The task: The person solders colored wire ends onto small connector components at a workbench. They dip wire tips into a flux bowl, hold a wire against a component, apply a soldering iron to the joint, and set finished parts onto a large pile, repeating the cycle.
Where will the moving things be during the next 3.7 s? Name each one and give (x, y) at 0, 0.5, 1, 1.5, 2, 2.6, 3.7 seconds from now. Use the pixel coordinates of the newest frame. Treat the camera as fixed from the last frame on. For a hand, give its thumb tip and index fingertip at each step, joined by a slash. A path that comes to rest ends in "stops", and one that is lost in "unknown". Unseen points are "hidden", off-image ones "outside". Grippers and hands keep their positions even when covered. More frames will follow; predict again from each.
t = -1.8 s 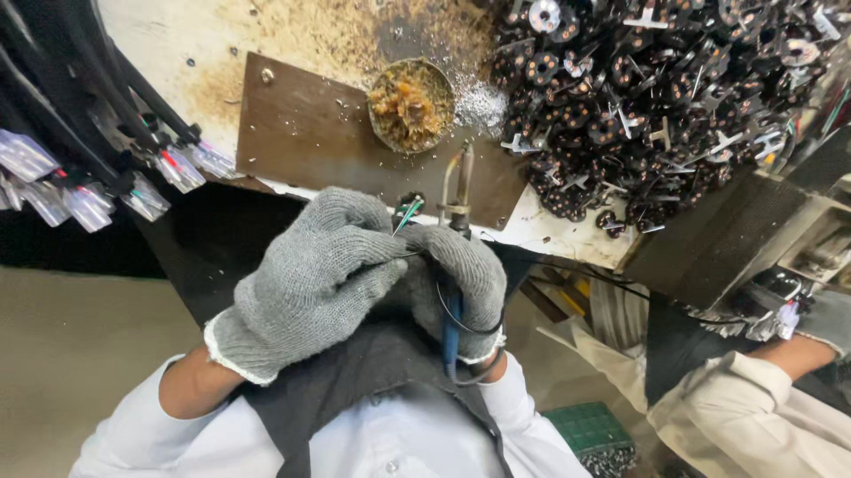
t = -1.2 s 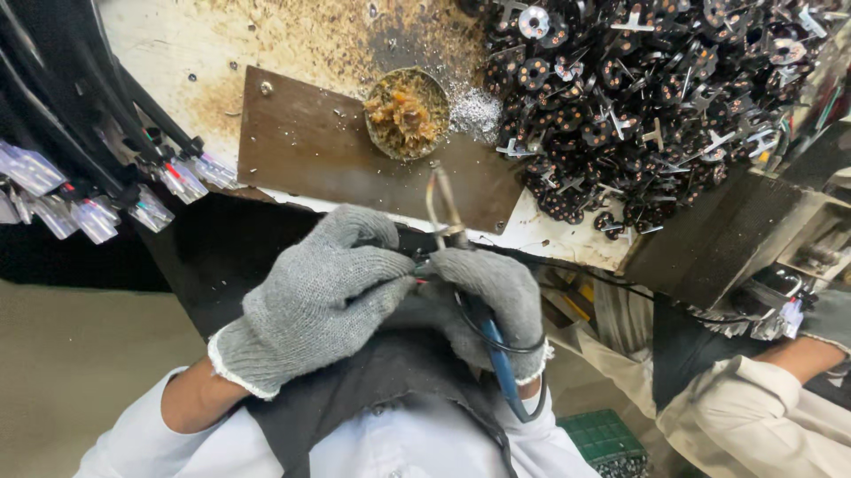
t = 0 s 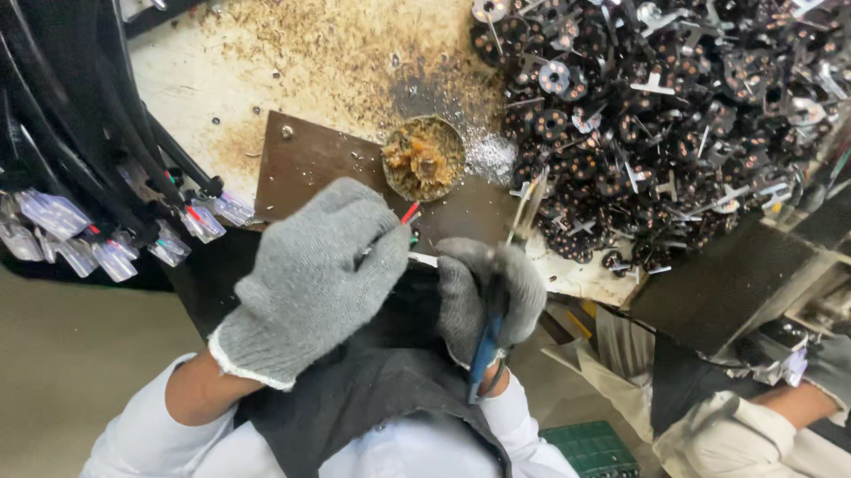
blue-handled soldering iron: (505, 279) (495, 303) (458, 278) (475, 288) (485, 334) (487, 326) (491, 322)
black cable with colored wires: (379, 242) (361, 255) (386, 242) (391, 238) (395, 244) stops
round black connector: (411, 236) (394, 254) (404, 228) (398, 229) (401, 232) stops
left hand: (401, 237)/(391, 234) (387, 263)/(377, 257) (394, 249)/(386, 239) (397, 255)/(385, 247) (405, 269)/(391, 258) (398, 264)/(384, 261) (404, 269)/(392, 257)
right hand: (456, 256)/(483, 244) (411, 287)/(438, 265) (413, 253)/(424, 240) (436, 287)/(460, 260) (461, 315)/(461, 298) (451, 318)/(454, 301) (466, 296)/(476, 269)

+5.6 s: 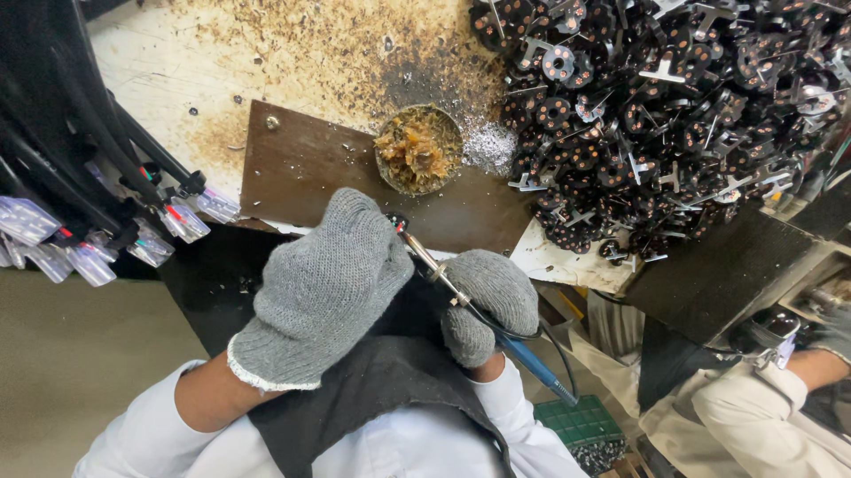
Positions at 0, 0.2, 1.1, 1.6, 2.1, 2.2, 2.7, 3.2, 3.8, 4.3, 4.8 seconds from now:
blue-handled soldering iron: (479, 312) (484, 308) (494, 269) (454, 265) (512, 296) (504, 263) (496, 241) (486, 262) (491, 250) (467, 261) (486, 247)
black cable with colored wires: (396, 232) (397, 231) (345, 233) (334, 232) (333, 233) (336, 233) (336, 232) (350, 239) (359, 222) (282, 296) hidden
round black connector: (396, 222) (398, 223) (356, 210) (347, 203) (347, 205) (349, 205) (351, 205) (362, 214) (364, 208) (323, 237) hidden
round black connector: hidden hidden (470, 209) (427, 220) (462, 217) (461, 214) (421, 219) stops
round black connector: hidden hidden hidden hidden (470, 193) (470, 193) (466, 198) (461, 226) (466, 223) (468, 211) (471, 197)
left hand: (399, 252)/(382, 235) (401, 251)/(383, 235) (365, 229)/(347, 230) (350, 223)/(330, 223) (356, 225)/(335, 225) (356, 226)/(335, 226) (356, 225)/(337, 223) (369, 234)/(349, 232) (368, 228)/(350, 230) (272, 295)/(282, 266) unknown
right hand: (454, 290)/(451, 276) (449, 289)/(451, 273) (479, 220)/(484, 202) (443, 231)/(441, 211) (462, 243)/(508, 236) (456, 233)/(482, 226) (493, 213)/(505, 201) (433, 235)/(474, 221) (458, 224)/(477, 208) (446, 233)/(446, 217) (465, 223)/(475, 218)

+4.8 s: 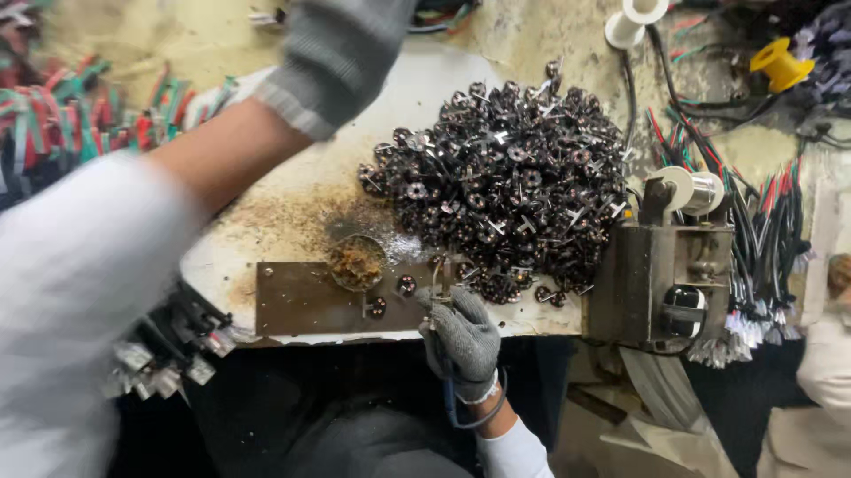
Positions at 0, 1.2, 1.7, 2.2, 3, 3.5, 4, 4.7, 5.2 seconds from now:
blue-handled soldering iron: (443, 325) (607, 325) (476, 348) (458, 351) (457, 345) (485, 403) (455, 388) (482, 350) (481, 404)
black cable with colored wires: hidden (390, 382) (393, 373) (379, 388) (339, 354) (352, 356) (353, 358) (354, 355) (363, 353)
right hand: (424, 314)/(423, 305) (441, 364)/(478, 330) (424, 373)/(460, 321) (413, 376)/(438, 323) (426, 346)/(448, 323) (447, 391)/(450, 382) (433, 391)/(434, 365) (457, 365)/(450, 351) (447, 409)/(453, 386)

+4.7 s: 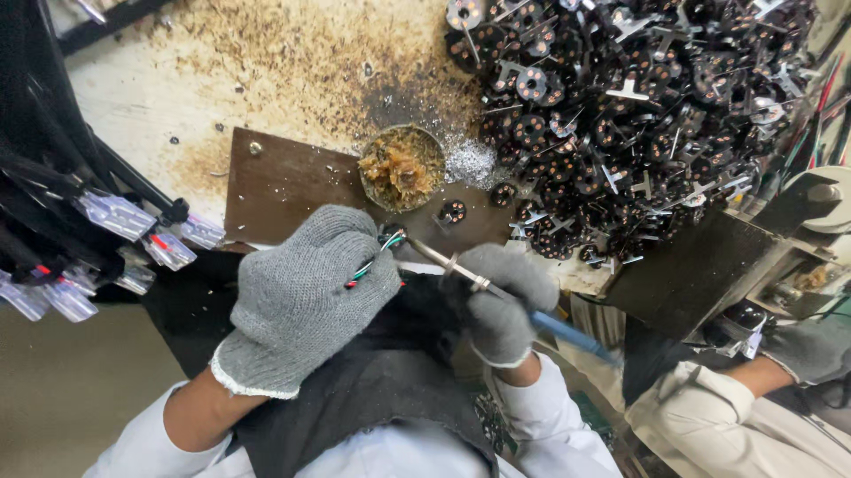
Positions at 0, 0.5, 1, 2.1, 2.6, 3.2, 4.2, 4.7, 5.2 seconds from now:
blue-handled soldering iron: (505, 297) (476, 340) (474, 327) (484, 309) (561, 299) (535, 311) (487, 319) (488, 315) (518, 296)
black cable with colored wires: (359, 276) (372, 277) (370, 273) (385, 248) stops
right hand: (472, 306)/(466, 285) (437, 334)/(448, 310) (437, 323)/(445, 289) (451, 306)/(449, 284) (505, 264)/(508, 250) (478, 290)/(482, 269) (463, 308)/(462, 287) (448, 317)/(457, 280) (500, 272)/(515, 260)

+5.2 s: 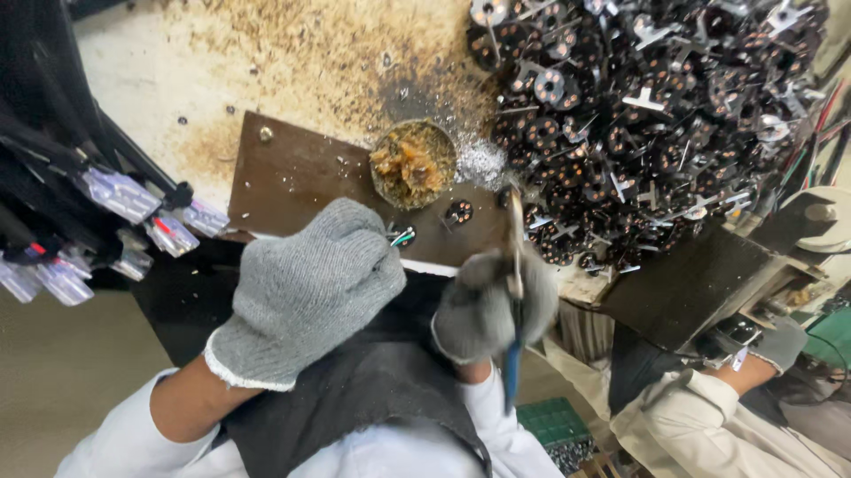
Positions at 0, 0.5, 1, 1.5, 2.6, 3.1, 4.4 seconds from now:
blue-handled soldering iron: (515, 299) (492, 294) (511, 311) (498, 285) (439, 306) (428, 274) (467, 327)
black cable with colored wires: (392, 243) (357, 270) (380, 297) (388, 283) (367, 243) (377, 244) (386, 244)
round black connector: (402, 235) (396, 234) (403, 261) (396, 263) (387, 244) (391, 239) (391, 232)
left hand: (396, 266)/(380, 261) (385, 261)/(368, 247) (371, 314)/(381, 297) (394, 295)/(389, 283) (370, 244)/(363, 231) (370, 249)/(366, 235) (393, 275)/(370, 258)
right hand: (498, 275)/(513, 263) (476, 308)/(473, 262) (448, 287)/(442, 259) (445, 287)/(485, 263) (425, 271)/(455, 253) (394, 273)/(422, 257) (432, 307)/(437, 295)

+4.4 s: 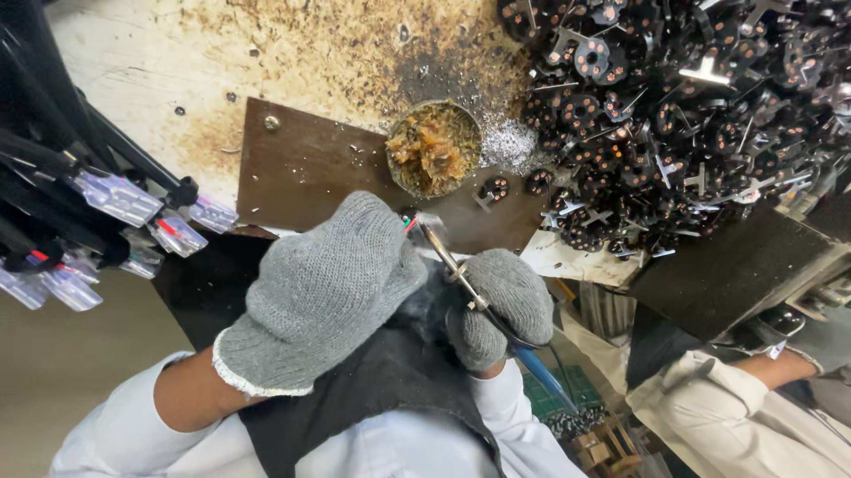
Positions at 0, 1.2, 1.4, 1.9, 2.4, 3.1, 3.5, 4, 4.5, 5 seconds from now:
blue-handled soldering iron: (488, 313) (501, 315) (472, 318) (453, 313) (516, 340) (483, 247) (570, 240) (561, 275) (530, 270) (513, 269)
black cable with colored wires: (404, 230) (405, 231) (405, 229) (374, 244) (384, 237) (315, 231) (327, 224) (337, 219) (328, 226) (334, 228)
round black connector: (410, 218) (410, 221) (408, 220) (396, 220) (405, 212) (345, 203) (359, 198) stops
round black connector: (495, 190) (495, 190) (495, 190) (495, 190) (495, 190) (466, 200) (434, 204) stops
left hand: (412, 262)/(387, 246) (412, 262)/(389, 248) (416, 262)/(391, 246) (402, 257)/(374, 245) (403, 241)/(379, 235) (344, 226)/(319, 224) (355, 220)/(331, 221) (359, 216)/(338, 213) (356, 222)/(335, 219) (360, 222)/(338, 220)
right hand: (452, 293)/(456, 279) (465, 299)/(466, 269) (446, 321)/(456, 283) (434, 299)/(436, 280) (533, 301)/(528, 275) (441, 223)/(469, 203) (536, 211)/(596, 205) (524, 299)/(586, 279) (525, 232)/(531, 224) (490, 230)/(511, 224)

